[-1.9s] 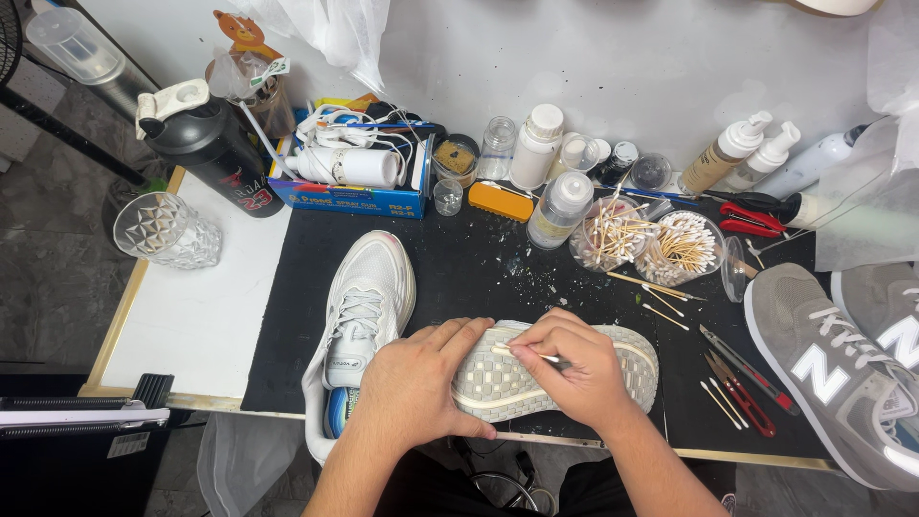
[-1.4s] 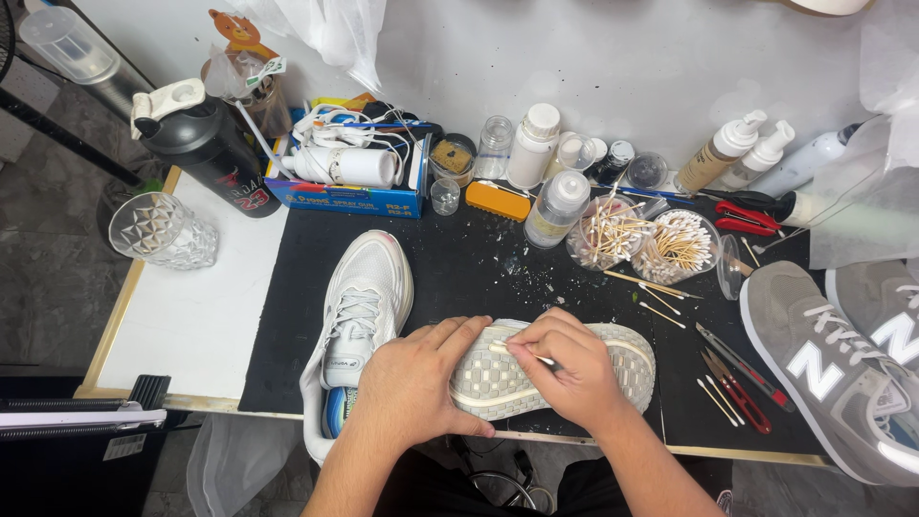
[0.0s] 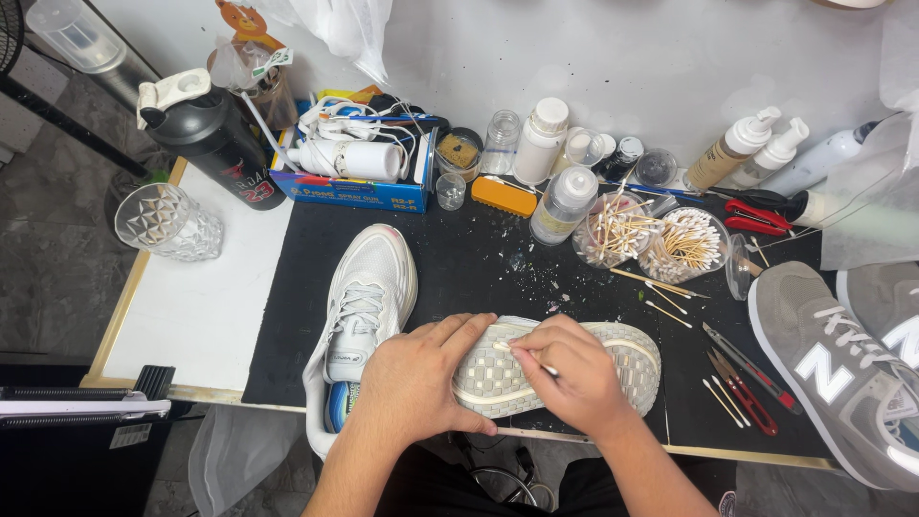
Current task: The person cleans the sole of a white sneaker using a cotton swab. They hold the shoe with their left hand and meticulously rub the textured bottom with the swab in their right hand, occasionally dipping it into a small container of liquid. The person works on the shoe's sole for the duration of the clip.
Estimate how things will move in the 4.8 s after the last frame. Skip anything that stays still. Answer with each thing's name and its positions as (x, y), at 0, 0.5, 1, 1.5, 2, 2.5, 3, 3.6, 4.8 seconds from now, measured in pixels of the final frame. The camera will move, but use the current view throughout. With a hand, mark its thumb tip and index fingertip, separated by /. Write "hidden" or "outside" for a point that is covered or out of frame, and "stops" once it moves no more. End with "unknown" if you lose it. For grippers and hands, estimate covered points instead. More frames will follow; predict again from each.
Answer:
cotton swab: (528, 358) (530, 357) (532, 354) (648, 265) (617, 194) (619, 201) (610, 244) (555, 354) (546, 356)
right hand: (512, 354)/(533, 367) (515, 354)/(529, 363) (517, 347)/(537, 360) (633, 253)/(639, 265) (606, 187)/(616, 196) (606, 194)/(615, 202) (597, 244)/(604, 254) (536, 352)/(551, 359) (531, 352)/(552, 362)

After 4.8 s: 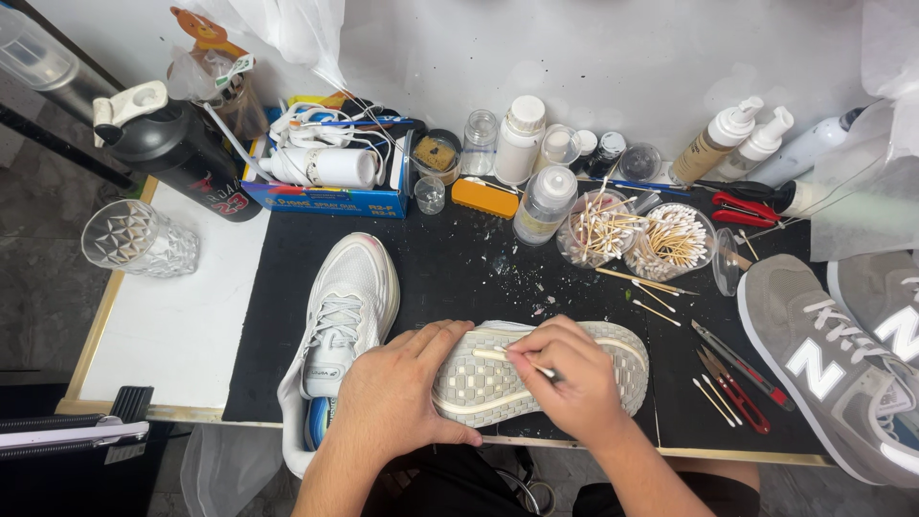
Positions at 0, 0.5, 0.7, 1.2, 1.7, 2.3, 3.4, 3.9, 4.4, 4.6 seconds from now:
cotton swab: (527, 362) (530, 358) (526, 364) (527, 366) (524, 367) (545, 359) (535, 349) stops
right hand: (512, 358)/(533, 368) (514, 358)/(531, 368) (509, 358)/(528, 370) (511, 361)/(524, 370) (508, 363)/(527, 374) (530, 351)/(545, 369) (517, 348)/(533, 359) stops

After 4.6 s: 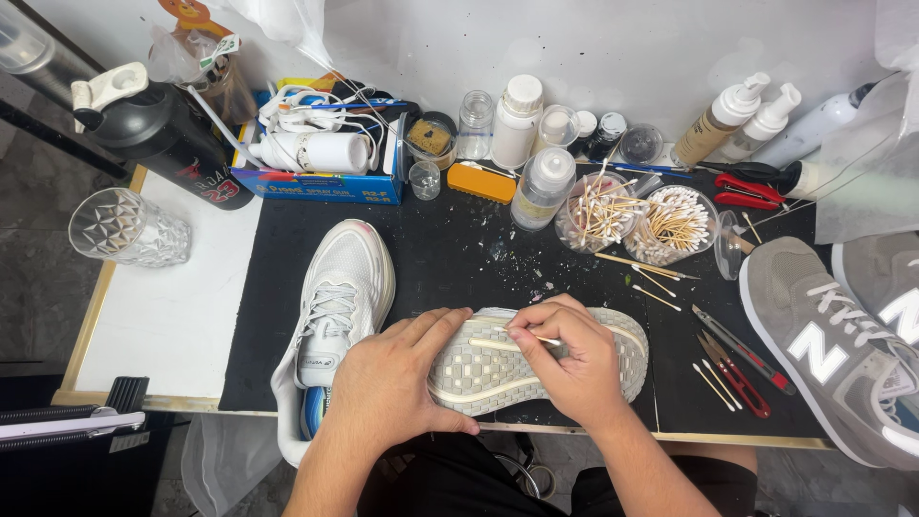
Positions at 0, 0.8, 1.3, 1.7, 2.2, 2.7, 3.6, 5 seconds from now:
cotton swab: (533, 336) (598, 174) (586, 163) (595, 153) (582, 153) (581, 153) (585, 143) (545, 332)
right hand: (511, 333)/(527, 344) (586, 170)/(599, 175) (572, 162)/(584, 165) (602, 154)/(589, 147) (563, 174)/(566, 151) (557, 177)/(562, 153) (583, 146)/(577, 135) (538, 335)/(545, 336)

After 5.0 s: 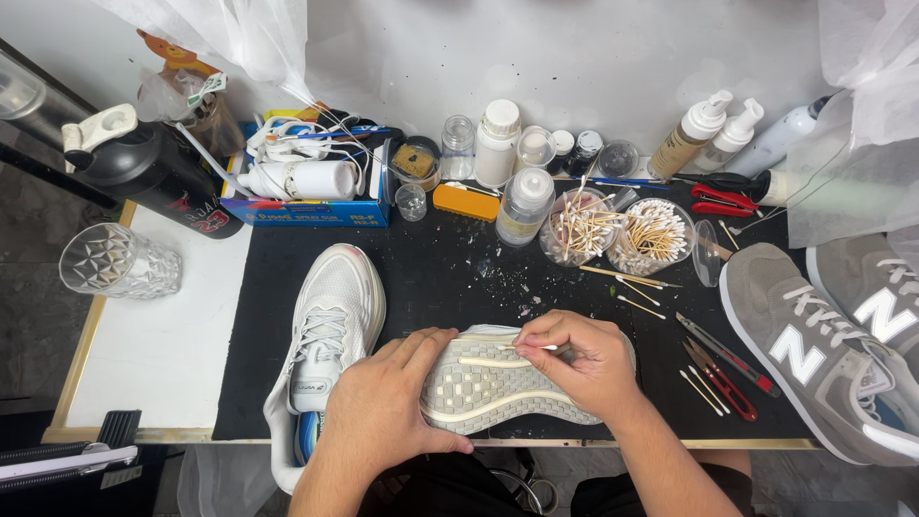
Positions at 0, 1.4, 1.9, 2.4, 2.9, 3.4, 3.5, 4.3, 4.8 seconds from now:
cotton swab: (531, 346) (527, 347) (532, 347) (528, 359) (528, 357) (566, 315) (566, 292) (555, 271) (544, 352)
right hand: (525, 350)/(532, 350) (522, 349)/(529, 348) (525, 351)/(533, 354) (518, 360)/(540, 365) (519, 359)/(537, 363) (568, 315)/(577, 318) (569, 292)/(580, 299) (553, 273)/(570, 280) (536, 355)/(556, 359)

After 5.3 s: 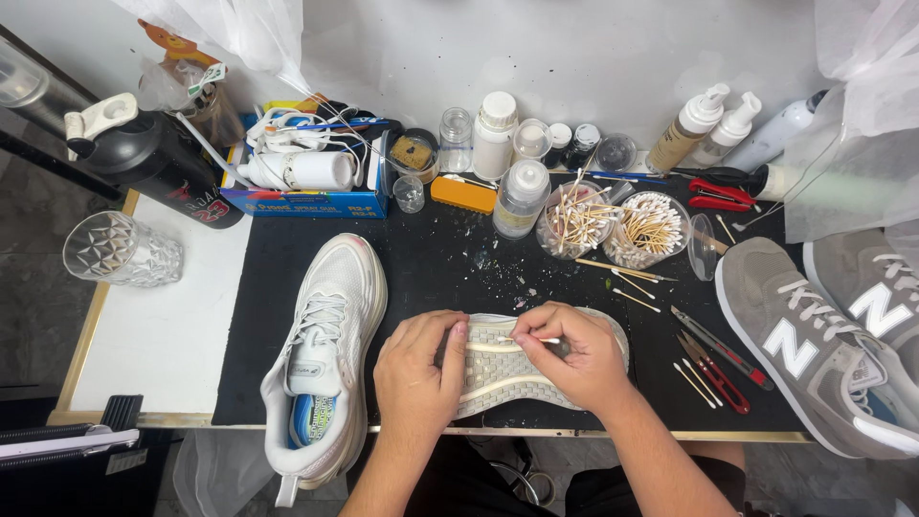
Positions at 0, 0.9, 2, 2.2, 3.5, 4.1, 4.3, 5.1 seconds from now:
cotton swab: (531, 339) (515, 331) (510, 340) (519, 335) (516, 349) stops
right hand: (519, 340)/(535, 346) (499, 338)/(505, 336) (500, 342)/(506, 341) (504, 340)/(510, 341) (502, 347)/(528, 353) stops

